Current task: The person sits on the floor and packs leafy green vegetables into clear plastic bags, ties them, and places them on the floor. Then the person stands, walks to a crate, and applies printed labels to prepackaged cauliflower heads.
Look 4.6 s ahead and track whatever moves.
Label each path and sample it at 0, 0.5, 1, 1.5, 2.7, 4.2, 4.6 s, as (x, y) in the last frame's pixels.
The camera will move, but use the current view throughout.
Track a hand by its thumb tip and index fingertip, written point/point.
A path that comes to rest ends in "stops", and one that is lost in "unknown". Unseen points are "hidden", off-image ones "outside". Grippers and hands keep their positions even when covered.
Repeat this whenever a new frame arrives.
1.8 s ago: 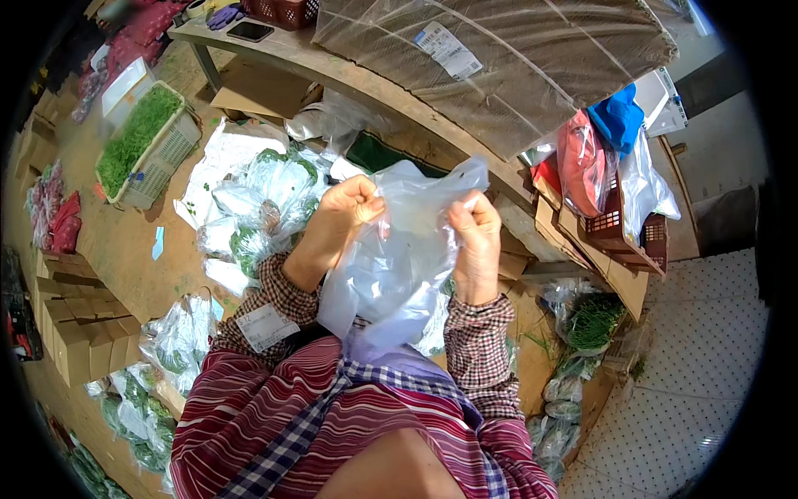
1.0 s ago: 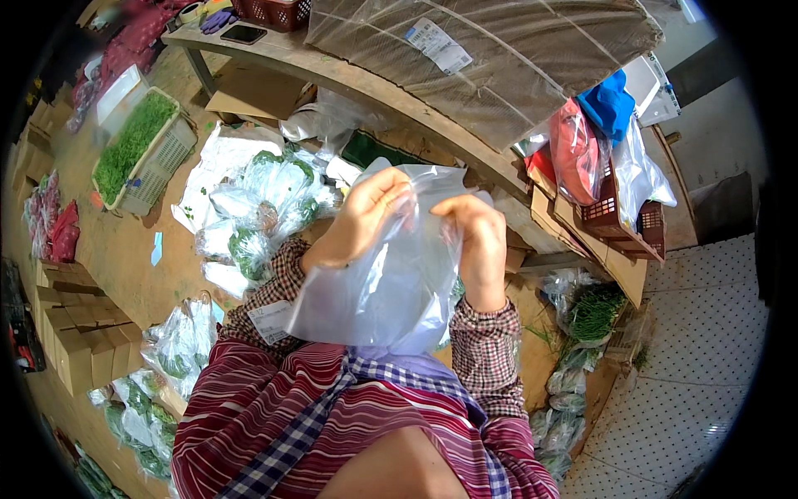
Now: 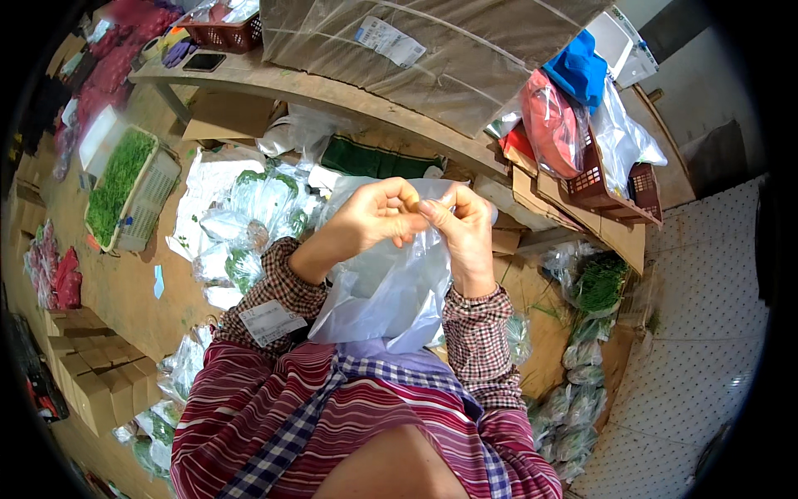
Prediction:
clear plastic carrier bag: (393, 274) (431, 317) (436, 383) (388, 378) (321, 387) (328, 383) (315, 375)
clear plastic carrier bag: (380, 268) (422, 329) (397, 387) (231, 393) (305, 420) stops
left hand: (423, 219)/(416, 215) (445, 255)/(438, 257) (299, 340)/(299, 349) (148, 436)/(147, 434) (314, 387)/(315, 391) (310, 382)/(310, 383) (273, 394)/(273, 396)
right hand: (424, 204)/(440, 217) (482, 251)/(499, 267) (451, 338)/(476, 343) (439, 344)/(454, 353) (329, 370)/(320, 361) (335, 360)/(326, 349) (379, 349)/(372, 331)

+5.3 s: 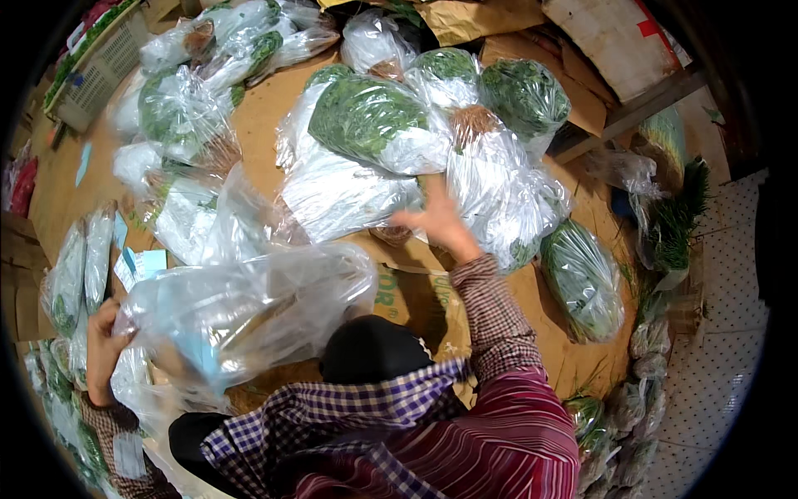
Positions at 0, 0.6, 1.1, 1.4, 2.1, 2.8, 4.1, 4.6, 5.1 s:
clear plastic carrier bag: (249, 312) (209, 326) (192, 304) (197, 357) (288, 337) (260, 310) (243, 345) (230, 352) (228, 359)
wrapped bundle of leafy greens: (499, 193) (469, 214) (260, 78) (126, 272) (278, 304) (273, 310) (273, 310) (273, 310) hidden
wrapped bundle of leafy greens: (374, 125) (374, 125) (374, 125) (374, 125) (374, 125) (369, 131) (267, 308) (277, 296) (277, 296)
left hand: (131, 330)/(128, 329) (126, 229)/(134, 207) (112, 269)/(105, 217) (66, 305)/(56, 280) (190, 325)/(197, 302) (145, 343)/(156, 350) (148, 374)/(145, 337) (119, 349)/(127, 316) (123, 350)/(132, 335)
right hand: (396, 214)/(426, 165) (498, 192)/(509, 183) outside (247, 283)/(215, 257) (290, 329)/(273, 316) (412, 118)/(425, 112) (282, 277)/(269, 276) (315, 226)/(296, 172) (417, 171)/(412, 187)

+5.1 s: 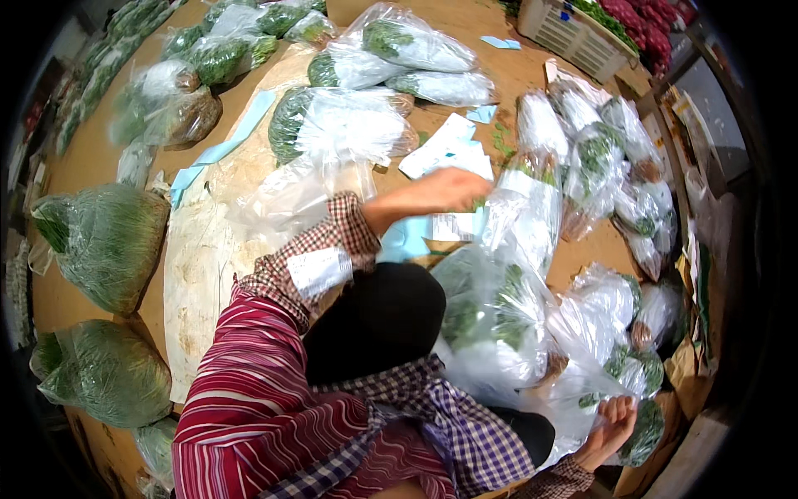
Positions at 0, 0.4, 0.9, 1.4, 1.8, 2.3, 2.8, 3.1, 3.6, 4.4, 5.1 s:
clear plastic carrier bag: (499, 318) (506, 318) (490, 316) (538, 354) (508, 368) (569, 393) (549, 371) (599, 407) (578, 370) (544, 346) (563, 367)
wrapped bundle of leafy greens: (337, 125) (348, 120) (349, 107) (645, 217) (572, 397) (528, 373) (533, 363) (599, 403) (534, 378) (499, 347) (499, 347)
left hand: (480, 190)/(486, 196) (334, 107)/(345, 93) (321, 98)/(319, 96) (687, 57)/(681, 56) (564, 341)/(565, 342) (512, 364)/(506, 358) (452, 229)/(451, 213) (663, 210)/(657, 231) (601, 395)/(596, 390) (547, 286)/(553, 274) (573, 356)/(573, 356)
right hand: (634, 405)/(627, 406) (614, 407)/(612, 405) (607, 404)/(606, 404) (614, 405)/(618, 382) (600, 434)/(601, 420) (617, 418)/(631, 386) (609, 421)/(622, 398) (660, 442)/(673, 414) (583, 392)/(624, 342) (537, 379)/(540, 378) (582, 343)/(573, 323)

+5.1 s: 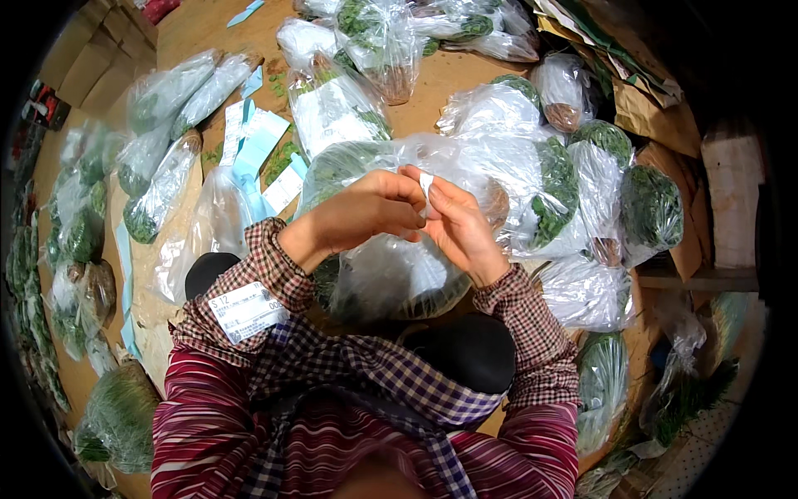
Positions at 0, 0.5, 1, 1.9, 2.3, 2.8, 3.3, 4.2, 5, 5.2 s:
clear plastic carrier bag: (399, 243) (398, 230) (393, 234) (357, 216) (357, 216) (357, 216) (357, 216) (379, 216) (176, 127) (75, 217)
clear plastic carrier bag: (206, 231) (206, 231) (206, 231) (214, 316) (176, 293) stops
blue label backing strip: (284, 187) (284, 187) (284, 187) (284, 187) (293, 181) (243, 173) (238, 205) (261, 232) stops
white printed label: (283, 190) (283, 190) (283, 190) (283, 190) (296, 181) (247, 175) (244, 212) (356, 160) (126, 60) (88, 247)
left hand: (419, 216)/(423, 216) (382, 163)/(386, 146) (390, 159)/(392, 147) (225, 290)/(224, 286) (288, 200)/(279, 181) (256, 194)/(260, 185) (252, 222)/(259, 198) (314, 174)/(329, 178) (57, 158)/(83, 106) (75, 251)/(90, 230)
right hand: (435, 190)/(412, 179) (438, 272)/(438, 272) (447, 254)/(456, 254) (517, 249)/(519, 254) (497, 216)/(499, 216) (269, 188)/(258, 168) (258, 198)/(254, 185) (508, 215)/(500, 221) (340, 53)/(340, 70) (129, 98)/(142, 109)

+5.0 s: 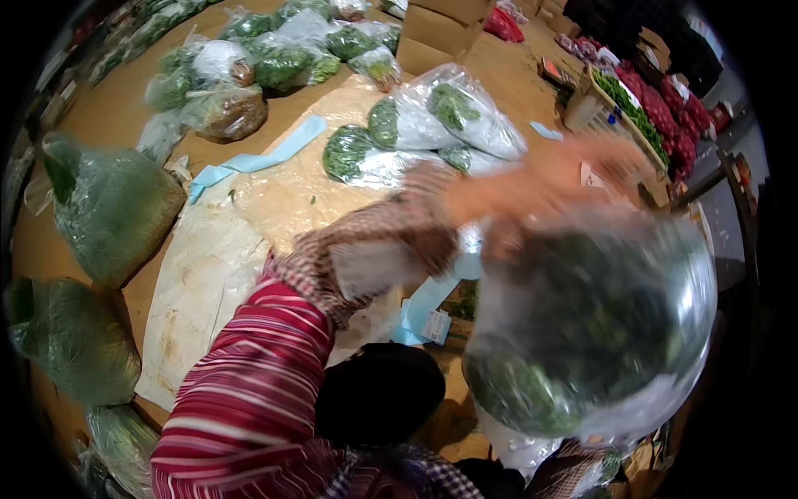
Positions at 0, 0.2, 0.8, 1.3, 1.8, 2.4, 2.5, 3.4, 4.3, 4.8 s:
clear plastic carrier bag: (589, 324) (478, 200) (276, 6) hidden hidden hidden hidden hidden hidden hidden
clear plastic carrier bag: (368, 322) (368, 322) (368, 322) (368, 322) (368, 322) (368, 322) (393, 351) (605, 426) (605, 462) (544, 458)
wrapped bundle of leafy greens: (552, 436) (552, 436) (552, 436) (552, 436) (552, 436) (552, 436) (552, 436) (552, 436) (547, 432) (563, 451)
white printed label: (601, 181) (392, 186) hidden hidden hidden hidden hidden hidden hidden hidden
left hand: (634, 291)/(637, 260) (411, 192)/(431, 197) (249, 117)/(260, 120) (430, 198)/(428, 204) (532, 289)/(531, 285) (336, 302)/(356, 251) (322, 295)/(341, 269) (490, 411)/(531, 386) (516, 351)/(549, 364) (511, 362)/(512, 354)
right hand: (616, 352)/(601, 346) (589, 231)/(565, 228) outside (537, 471)/(533, 468) (509, 478)/(510, 474) (524, 459)/(522, 458) (540, 439)/(537, 437) (534, 448)/(540, 434) (527, 441)/(554, 425) (593, 460)/(597, 456)

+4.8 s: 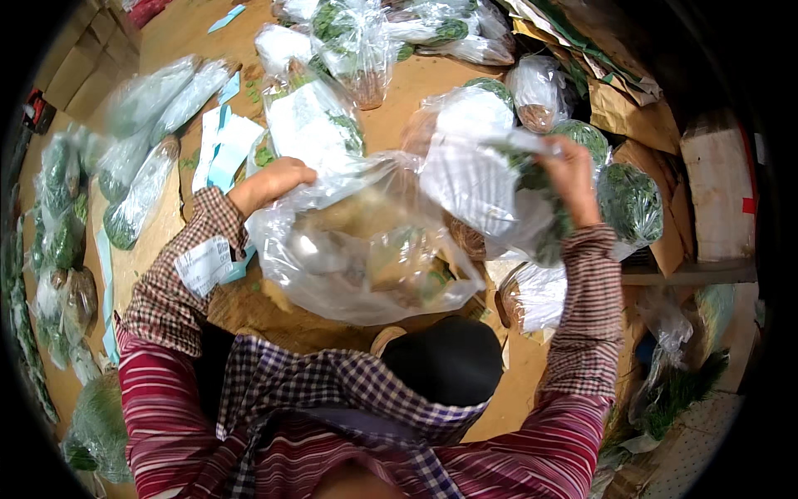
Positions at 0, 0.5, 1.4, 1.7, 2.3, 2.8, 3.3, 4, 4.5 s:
clear plastic carrier bag: (362, 243) (433, 260) (394, 248) (394, 254) (385, 253) (393, 251) (380, 253) (384, 308) (369, 280)
wrapped bundle of leafy greens: (486, 181) (492, 116) (425, 262) (414, 264) (414, 264) (414, 264) (414, 264) (414, 264) hidden
wrapped bundle of leafy greens: (536, 297) (536, 297) (536, 297) (567, 296) (556, 288) (598, 271) (518, 182) (386, 201) (396, 238)
left hand: (300, 185)/(303, 177) (384, 210)/(396, 216) (322, 176)/(326, 167) (308, 174)/(311, 181) (312, 186)/(314, 178) (333, 176)/(326, 174) (318, 176)/(321, 179) (297, 171)/(308, 172) (310, 183)/(306, 188)
right hand: (535, 153)/(535, 145) (664, 39)/(660, 16) (382, 278)/(380, 267) (559, 276)/(577, 292) (587, 294)/(586, 291) (681, 272)/(678, 249) (632, 140)/(615, 126) (519, 243)/(514, 202) (478, 238)/(471, 219)

